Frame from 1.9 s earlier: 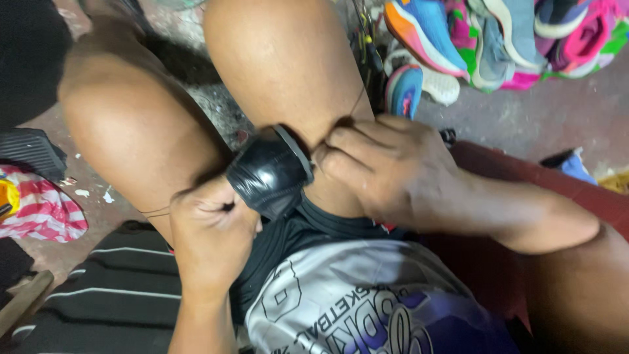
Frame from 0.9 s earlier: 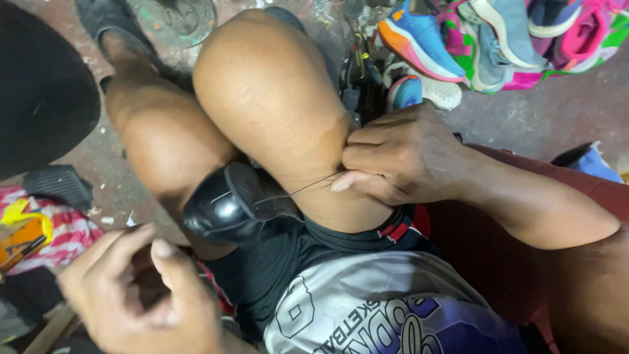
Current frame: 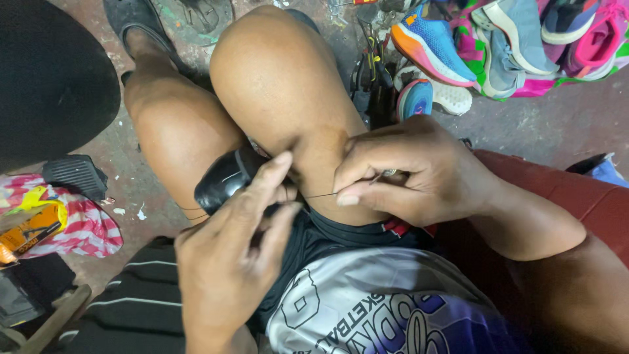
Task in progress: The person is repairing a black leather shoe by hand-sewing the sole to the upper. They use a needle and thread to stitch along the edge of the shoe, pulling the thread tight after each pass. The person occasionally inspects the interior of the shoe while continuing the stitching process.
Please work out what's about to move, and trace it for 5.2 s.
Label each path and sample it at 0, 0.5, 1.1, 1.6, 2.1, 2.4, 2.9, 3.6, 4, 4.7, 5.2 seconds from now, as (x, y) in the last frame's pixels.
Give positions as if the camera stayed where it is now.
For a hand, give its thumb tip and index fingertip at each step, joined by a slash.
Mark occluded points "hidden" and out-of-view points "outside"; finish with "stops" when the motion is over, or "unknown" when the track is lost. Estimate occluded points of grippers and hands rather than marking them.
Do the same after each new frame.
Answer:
black leather shoe: (228, 182) (228, 182) (228, 182) (260, 188) (252, 194) (251, 191) (262, 196) (253, 187) (251, 191) (250, 183) (240, 223)
stitching awl needle: (385, 174) hidden hidden (317, 175) (312, 177) (312, 176) (331, 184) (289, 172) (261, 179) (373, 143) (438, 122)
black sewing thread: (319, 196) (328, 144) (313, 157) (236, 205) (233, 200) (209, 207) (213, 201) (210, 191) (303, 92) (264, 91) (283, 24)
left hand: (290, 208)/(261, 161) (314, 208)/(237, 157) (311, 204)/(242, 148) (245, 214)/(240, 213) (215, 222)/(218, 220) (154, 232)/(152, 255) (247, 206)/(230, 210) (226, 208)/(219, 219) (253, 208)/(243, 219) (262, 198)/(260, 178) (131, 254)/(161, 208)
right hand: (335, 203)/(334, 192) (438, 42)/(446, 40) (358, 164)/(338, 131) (299, 217)/(271, 149) (280, 214)/(257, 154) (273, 212)/(252, 153) (321, 224)/(293, 123) (283, 215)/(291, 168) (263, 233)/(280, 226) (280, 179)/(289, 185) (460, 85)/(437, 99)

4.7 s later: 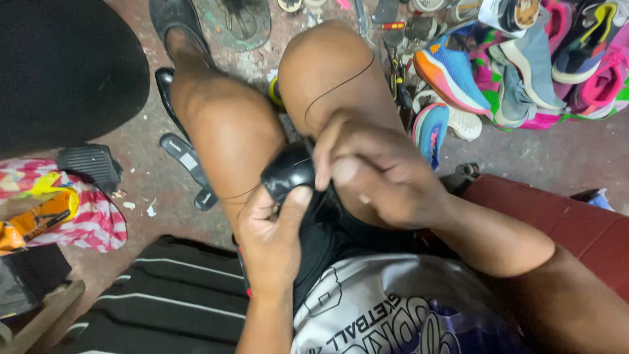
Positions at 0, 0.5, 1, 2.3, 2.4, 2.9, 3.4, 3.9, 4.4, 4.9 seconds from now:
black leather shoe: (293, 177) (272, 218) (283, 234) (296, 206) (296, 206) (289, 202) (293, 194) (319, 190) (322, 187) (325, 190)
stitching awl needle: (420, 147) (475, 135) (280, 163) (400, 151) (386, 162) (306, 231) (327, 209) (356, 192) (357, 191) hidden
black sewing thread: (334, 88) (344, 34) hidden (409, 204) (216, 214) (214, 206) (221, 206) (247, 194) stops
left hand: (303, 192)/(299, 174) (168, 237)/(201, 195) (174, 235)/(210, 203) (243, 230)/(261, 188) (245, 229)/(262, 189) (245, 230)/(261, 191) (286, 224)/(287, 193) (342, 217)/(328, 194) stops
right hand: (342, 169)/(347, 176) (500, 102)/(476, 113) (312, 179)/(302, 176) (421, 170)/(403, 157) (377, 216)/(350, 204) (345, 231)/(311, 224) (364, 220)/(334, 204) (389, 197)/(361, 189) (394, 202)/(366, 190) (386, 207)/(364, 192)

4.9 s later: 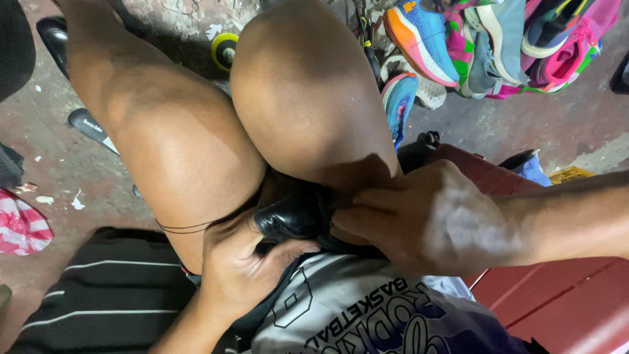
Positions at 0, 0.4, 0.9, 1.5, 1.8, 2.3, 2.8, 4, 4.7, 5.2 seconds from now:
stitching awl needle: hidden hidden hidden (338, 226) (337, 225) (334, 222) hidden (341, 218) (344, 217) (346, 216)
black sewing thread: (189, 227) (189, 227) (189, 227) (189, 227) (189, 227) (189, 227) (189, 227) (189, 227) (189, 227) (205, 232)
left hand: (313, 240)/(301, 217) (312, 240)/(302, 221) (326, 251)/(307, 224) (317, 245)/(305, 223) (317, 248)/(302, 219) (320, 243)/(300, 218) (325, 252)/(302, 222) (323, 250)/(307, 227) (319, 245)/(304, 222) (94, 269)/(93, 276)
right hand: (368, 235)/(342, 219) (360, 238)/(343, 217) (372, 230)/(356, 223) (366, 229)/(355, 226) (353, 236)/(363, 230) (351, 228)/(352, 220) (348, 236)/(348, 216) (380, 230)/(366, 222) (367, 237)/(356, 221) (366, 219)/(354, 215)

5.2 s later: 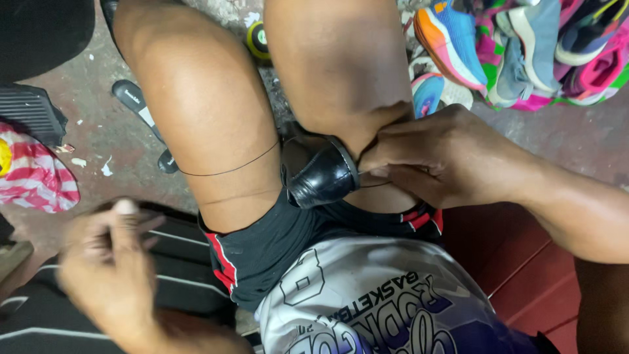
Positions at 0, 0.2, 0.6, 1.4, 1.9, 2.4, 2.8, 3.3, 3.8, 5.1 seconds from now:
black leather shoe: (319, 171) (320, 167) (322, 163) (306, 173) (302, 174) (295, 177) (288, 174) (298, 181) (308, 168) (405, 202)
stitching awl needle: (364, 172) (366, 167) (371, 163) (360, 176) (355, 177) (354, 179) (354, 181) (353, 183) hidden hidden
black sewing thread: (228, 185) (237, 182) (238, 162) (230, 168) (229, 165) (226, 163) (225, 161) (225, 165) (225, 156) (221, 185)
left hand: (128, 201)/(125, 210) (221, 211)/(202, 199) (224, 231)/(234, 232) (302, 190)/(301, 203) (300, 190)/(300, 201) (292, 191)/(294, 206) (287, 187)/(287, 210) (293, 195)/(294, 205) (303, 185)/(310, 192) (381, 262)/(358, 163)
right hand: (382, 177)/(372, 170) (388, 168)/(374, 162) (384, 166)/(377, 159) (382, 174)/(369, 171) (388, 180)/(358, 173) (382, 180)/(365, 172) (368, 183)/(356, 168) (382, 182)/(364, 177) (384, 168)/(366, 164) (450, 111)/(431, 110)

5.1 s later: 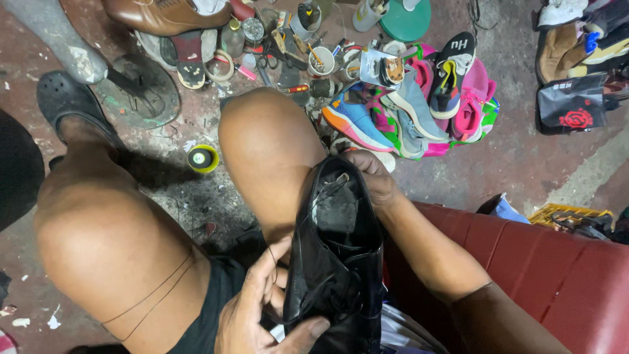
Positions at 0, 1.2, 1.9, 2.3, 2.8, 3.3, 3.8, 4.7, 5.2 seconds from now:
black leather shoe: (335, 258) (273, 233) (262, 232) (260, 236) (246, 247) (247, 241) (231, 277) (230, 264) (232, 262)
stitching awl needle: hidden (313, 227) (302, 223) (299, 223) (298, 234) (308, 224) (259, 235) (257, 228) (251, 225)
black sewing thread: (157, 293) (134, 317) (181, 259) (190, 254) (184, 265) (172, 278) (144, 299) (154, 294) (156, 294)
left hand: (320, 319)/(280, 239) (268, 244)/(267, 242) (257, 254)/(265, 241) (285, 264)/(270, 244) (277, 272)/(256, 251) (274, 262)/(261, 246) (239, 316)/(225, 279) (231, 300)/(215, 256) (228, 288)/(219, 257)
right hand: (351, 174)/(341, 176) (327, 223)/(316, 220) (305, 239)/(320, 215) (302, 237)/(320, 218) (298, 251)/(321, 217) (286, 248)/(259, 209) (259, 309)/(232, 227) (242, 286)/(254, 228) (243, 282)/(253, 227)

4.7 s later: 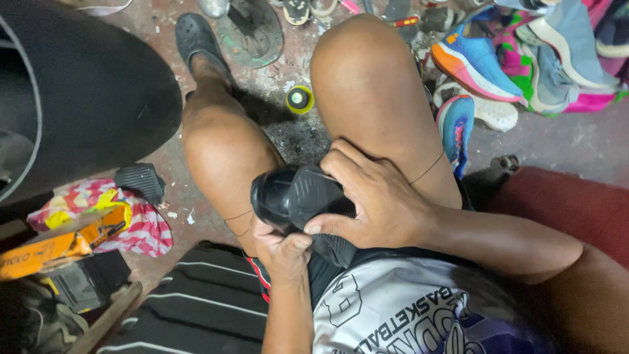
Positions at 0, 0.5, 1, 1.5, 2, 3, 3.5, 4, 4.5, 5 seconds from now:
black leather shoe: (303, 208) (305, 207) (313, 209) (315, 201) (328, 196) (345, 192) (347, 189) (350, 187) (362, 190) (362, 187)
stitching awl needle: (331, 179) (326, 175) (348, 169) (337, 186) (363, 187) (390, 179) (391, 174) (391, 171) (414, 176) (402, 174)
black sewing thread: (238, 221) (240, 222) (237, 225) (238, 217) (256, 209) stops
left hand: (300, 240)/(292, 198) (299, 229)/(295, 199) (306, 226)/(308, 199) (314, 221)/(313, 198) (348, 224)/(337, 200) (370, 212)/(358, 195) (375, 209)/(361, 191) (378, 204)/(361, 187) (393, 213)/(368, 196) (391, 209)/(371, 191)
right hand: (311, 231)/(329, 179) (312, 228)/(328, 178) (357, 187)/(356, 166) (371, 197)/(348, 178) (413, 209)/(380, 178) (418, 189)/(396, 183) (415, 185)/(400, 177) (424, 176)/(403, 171) (431, 176)/(415, 176) (449, 179)/(409, 168)

